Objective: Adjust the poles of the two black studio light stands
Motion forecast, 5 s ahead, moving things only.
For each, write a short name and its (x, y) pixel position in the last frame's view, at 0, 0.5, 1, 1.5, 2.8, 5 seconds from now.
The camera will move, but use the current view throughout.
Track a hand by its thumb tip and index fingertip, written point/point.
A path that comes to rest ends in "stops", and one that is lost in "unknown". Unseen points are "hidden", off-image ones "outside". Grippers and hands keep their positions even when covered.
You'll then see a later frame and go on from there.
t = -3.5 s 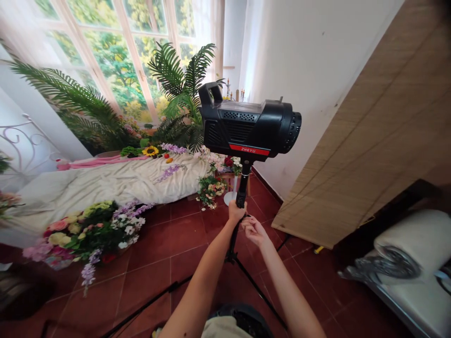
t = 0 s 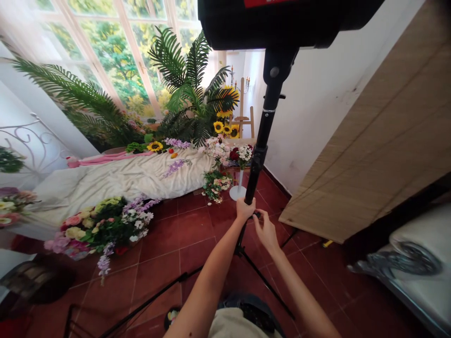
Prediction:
left hand: (255, 199)/(254, 206) (254, 199)/(254, 207) (254, 199)/(254, 207) (255, 199)/(255, 207) (256, 199)/(253, 204) outside
right hand: (256, 218)/(256, 212) (257, 218)/(257, 220) stops

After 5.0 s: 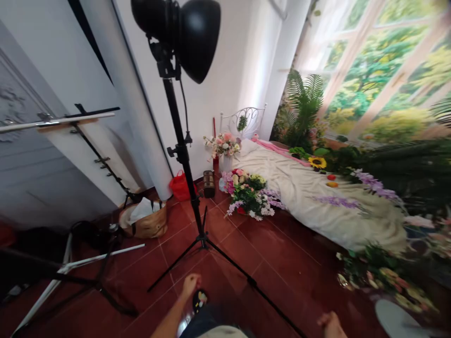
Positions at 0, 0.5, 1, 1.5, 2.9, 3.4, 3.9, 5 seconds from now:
black light stand with dome reflector lamp: (183, 155) (191, 155) (191, 159) (191, 160) (191, 163) (191, 162) (190, 161) (190, 158)
left hand: (202, 273)/(200, 278) (195, 189)/(194, 188) stops

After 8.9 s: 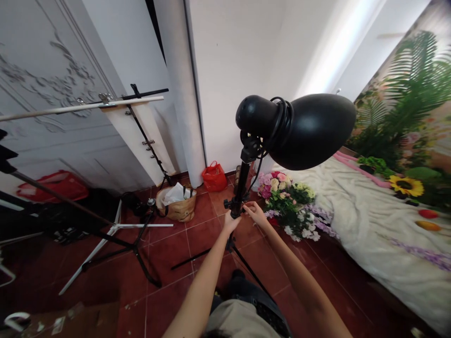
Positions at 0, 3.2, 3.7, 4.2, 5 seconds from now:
right hand: (246, 208)/(247, 206) outside unknown

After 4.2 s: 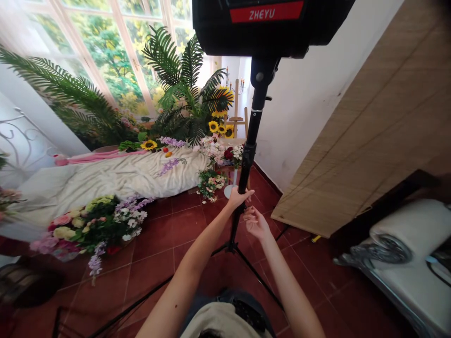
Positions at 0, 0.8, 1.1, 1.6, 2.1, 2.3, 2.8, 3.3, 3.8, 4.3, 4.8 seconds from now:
black light stand with ZHEYU LED light: (248, 156) (247, 156) (247, 156) (249, 157) (249, 158) (249, 154) (246, 170) (244, 185) (243, 187) (242, 191) (242, 191)
left hand: (255, 192)/(250, 196) (251, 192)/(247, 195) (250, 192)/(246, 196) (251, 192)/(246, 195) (251, 192)/(245, 195) (251, 192)/(245, 196) (249, 205)/(245, 202) stops
right hand: (252, 209)/(252, 211) (248, 208)/(244, 209) (244, 215)/(247, 211) (248, 207)/(249, 203) (241, 195)/(254, 169) (236, 168)/(250, 152) (236, 176)/(241, 170) (235, 191)/(240, 185) (234, 194)/(240, 187) (249, 214)/(250, 207) (250, 208)/(249, 208)

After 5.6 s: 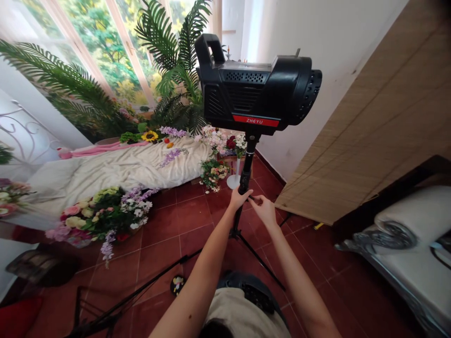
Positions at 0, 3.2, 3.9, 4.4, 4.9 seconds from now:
right hand: (250, 199)/(253, 200) outside outside outside outside

